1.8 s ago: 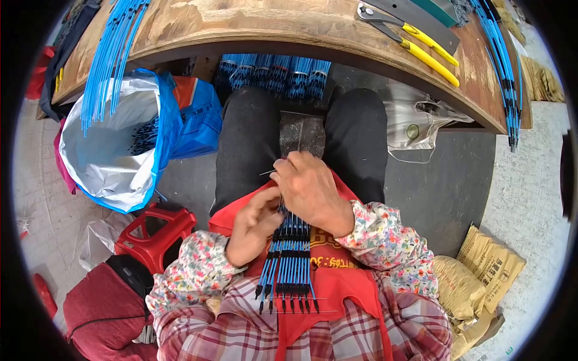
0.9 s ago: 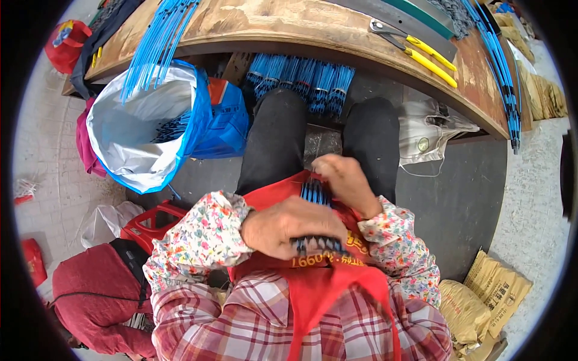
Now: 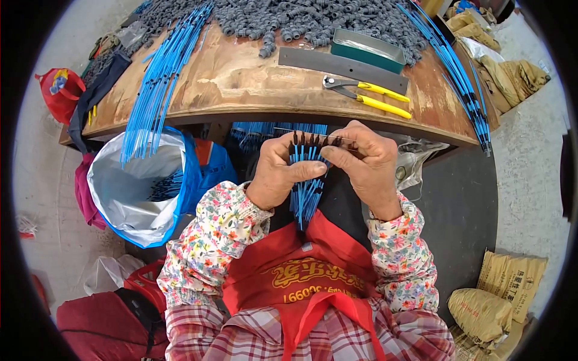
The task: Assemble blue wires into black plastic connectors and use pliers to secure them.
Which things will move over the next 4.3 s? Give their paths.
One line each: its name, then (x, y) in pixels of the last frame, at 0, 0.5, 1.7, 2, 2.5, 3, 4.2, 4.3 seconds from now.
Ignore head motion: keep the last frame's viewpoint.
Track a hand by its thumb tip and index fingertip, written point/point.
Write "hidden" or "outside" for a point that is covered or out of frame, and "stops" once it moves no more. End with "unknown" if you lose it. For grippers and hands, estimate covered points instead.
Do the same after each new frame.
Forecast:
bundle of blue ribs with black tips: (307, 179) (306, 170) (298, 165) (298, 168) (292, 165) (298, 162) (301, 168) (301, 169)
gray plastic connector: (267, 50) (267, 50) (267, 50) (267, 50) (267, 49) (331, 117) (327, 129) (327, 129)
left hand: (323, 162)/(324, 146) (321, 153)/(323, 142) (315, 149)/(316, 144) (313, 152)/(315, 147) (303, 152)/(307, 147) (311, 141)/(313, 135) (316, 149)/(319, 138) (317, 150)/(319, 137)
right hand: (327, 151)/(328, 141) (320, 142)/(321, 133) (338, 109)/(335, 102) (295, 52)/(289, 44) (270, 59)/(261, 51) (334, 101)/(328, 105) (332, 116)/(320, 118) (332, 117)/(321, 118)

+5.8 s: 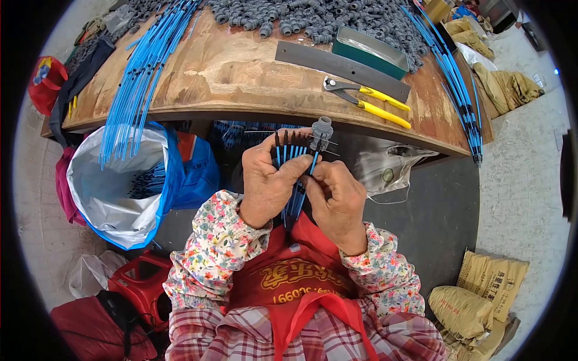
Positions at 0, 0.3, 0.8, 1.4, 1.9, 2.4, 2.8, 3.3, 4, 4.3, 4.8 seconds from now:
bundle of blue ribs with black tips: (293, 180) (291, 180) (297, 179) (302, 182) (310, 173) (315, 176) (312, 174) (321, 173) (317, 174) (318, 179) (331, 174)
gray plastic connector: (321, 134) (319, 135) (325, 136) (338, 142) (342, 137) (344, 140) (345, 138) (355, 132) (350, 141) (356, 146) (367, 141)
left hand: (306, 155)/(309, 134) (307, 157)/(309, 137) (310, 157)/(312, 140) (318, 162)/(317, 143) (323, 160)/(319, 150) (324, 162)/(322, 148) (324, 160)/(319, 148) (334, 160)/(328, 143) (330, 157)/(332, 153) (335, 160)/(337, 158) (339, 158)/(338, 139)
right hand: (307, 180)/(319, 174) (321, 166)/(338, 149) (313, 158)/(326, 121) (330, 158)/(335, 128) (334, 153)/(342, 122) (337, 158)/(339, 124) (334, 156)/(340, 128) (349, 149)/(348, 115) (346, 165)/(340, 125) (352, 171)/(345, 131) (368, 165)/(359, 123)

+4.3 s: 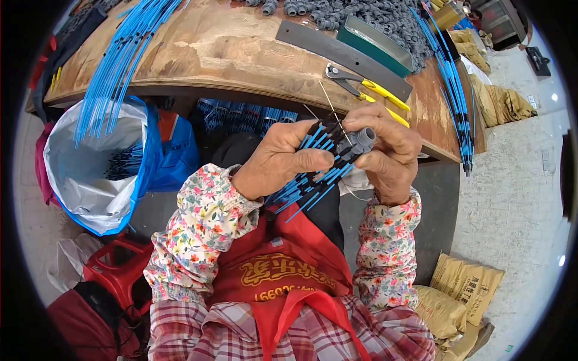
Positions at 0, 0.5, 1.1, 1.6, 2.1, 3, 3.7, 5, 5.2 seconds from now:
bundle of blue ribs with black tips: (312, 173) (327, 169) (323, 166) (318, 167) (310, 191) (331, 159) (325, 172) stops
gray plastic connector: (360, 142) (373, 137) (366, 132) (361, 132) (360, 171) (368, 124) (365, 142) (359, 136) (359, 139)
left hand: (334, 154)/(334, 152) (338, 152)/(337, 132) (329, 144)/(343, 127) (329, 134)/(343, 124) (320, 164)/(335, 171) (341, 146)/(336, 129) (334, 159)/(336, 143) (335, 155)/(331, 143) (332, 155)/(327, 145)
right hand: (353, 168)/(348, 124) (370, 163)/(364, 117) (375, 165)/(356, 118) (365, 162)/(353, 115) (350, 194)/(338, 140) (358, 140)/(365, 108) (357, 158)/(358, 122) (351, 151)/(362, 114) (352, 154)/(359, 120)

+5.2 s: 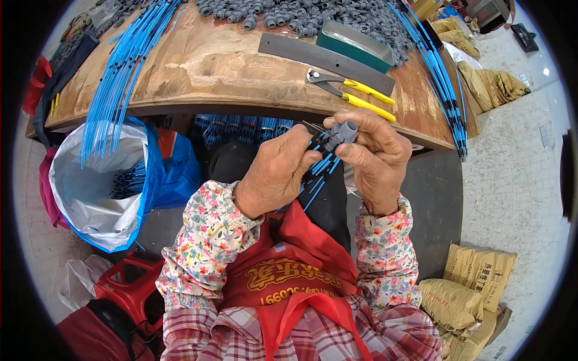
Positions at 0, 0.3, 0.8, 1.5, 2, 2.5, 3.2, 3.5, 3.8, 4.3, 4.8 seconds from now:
bundle of blue ribs with black tips: (315, 171) (313, 183) (307, 188) (301, 198) (336, 188) (343, 184) (341, 180) (341, 180) (319, 170) (249, 155) (236, 158)
gray plastic connector: (341, 135) (342, 151) (334, 147) (343, 170) (376, 157) (387, 154) (392, 142) (389, 147) (354, 123) (243, 125) (199, 121)
left hand: (319, 154)/(313, 145) (322, 171)/(309, 164) (321, 173)/(311, 166) (323, 185)/(316, 183) (341, 178)/(343, 171) (340, 170)/(339, 167) (353, 162)/(344, 165) (348, 164)/(340, 165) (323, 147)/(319, 135) (261, 136)/(244, 111) (208, 120)/(219, 117)
right hand: (336, 150)/(339, 117) (337, 166)/(336, 131) (329, 165)/(327, 132) (334, 194)/(337, 153) (375, 179)/(371, 139) (390, 179)/(383, 135) (402, 163)/(389, 122) (400, 165)/(387, 126) (355, 133)/(358, 111) (236, 139)/(256, 113) (228, 162)/(248, 109)

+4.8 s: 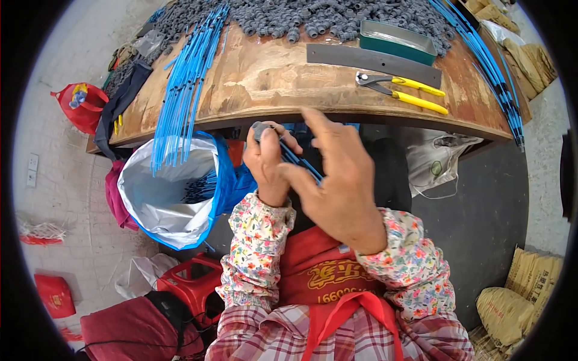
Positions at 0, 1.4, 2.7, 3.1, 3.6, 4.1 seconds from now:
bundle of blue ribs with black tips: (298, 162) (309, 186) (313, 173) (322, 174) (321, 181) (332, 182)
gray plastic connector: (261, 132) (274, 147) (309, 131) (325, 131) (325, 140) (330, 140)
yellow-handled pliers: (396, 88) (396, 88) (410, 98) (365, 210) (356, 208) (383, 183)
left hand: (268, 130)/(280, 127) (281, 156)/(293, 135) (313, 143)/(327, 140) (331, 147)/(341, 144) (331, 156)/(341, 150) (341, 155)/(347, 150)
right hand: (289, 166)/(301, 118) (296, 162)/(304, 156) (419, 128)/(430, 122) (379, 229)/(358, 226) (382, 219)/(348, 226) (379, 217)/(396, 182)

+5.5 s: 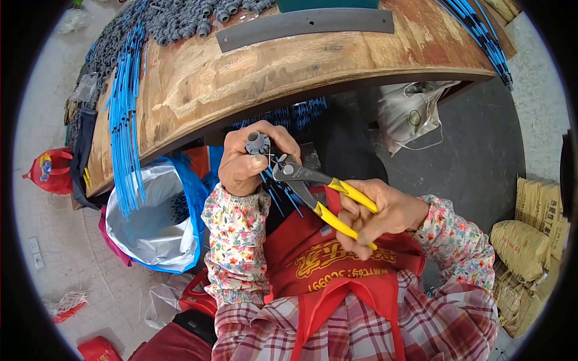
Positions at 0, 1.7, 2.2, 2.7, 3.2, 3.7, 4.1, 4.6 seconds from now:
bundle of blue ribs with black tips: (280, 187) (279, 182) (278, 185) (280, 187) (295, 192) (295, 191) (296, 190) (297, 186)
gray plastic connector: (257, 144) (281, 131) (277, 136) (274, 143) (299, 183) (296, 181) (300, 182) (297, 175)
yellow-handled pliers: (325, 196) (337, 181) (336, 188) (347, 198) (348, 227) (349, 226) (363, 209) (364, 214)
left hand: (262, 162)/(288, 144) (283, 150)/(302, 140) (285, 151)/(303, 144) (289, 162)/(298, 149) (310, 202)/(310, 189) (311, 199)/(307, 186) (316, 202)/(311, 186) (314, 204)/(316, 178)
right hand: (357, 236)/(350, 216) (349, 222)/(355, 203) (357, 201)/(355, 213) (365, 215)/(359, 226) (383, 232)/(352, 247) (375, 237)/(360, 252) (380, 241)/(381, 221) (374, 252)/(376, 221)

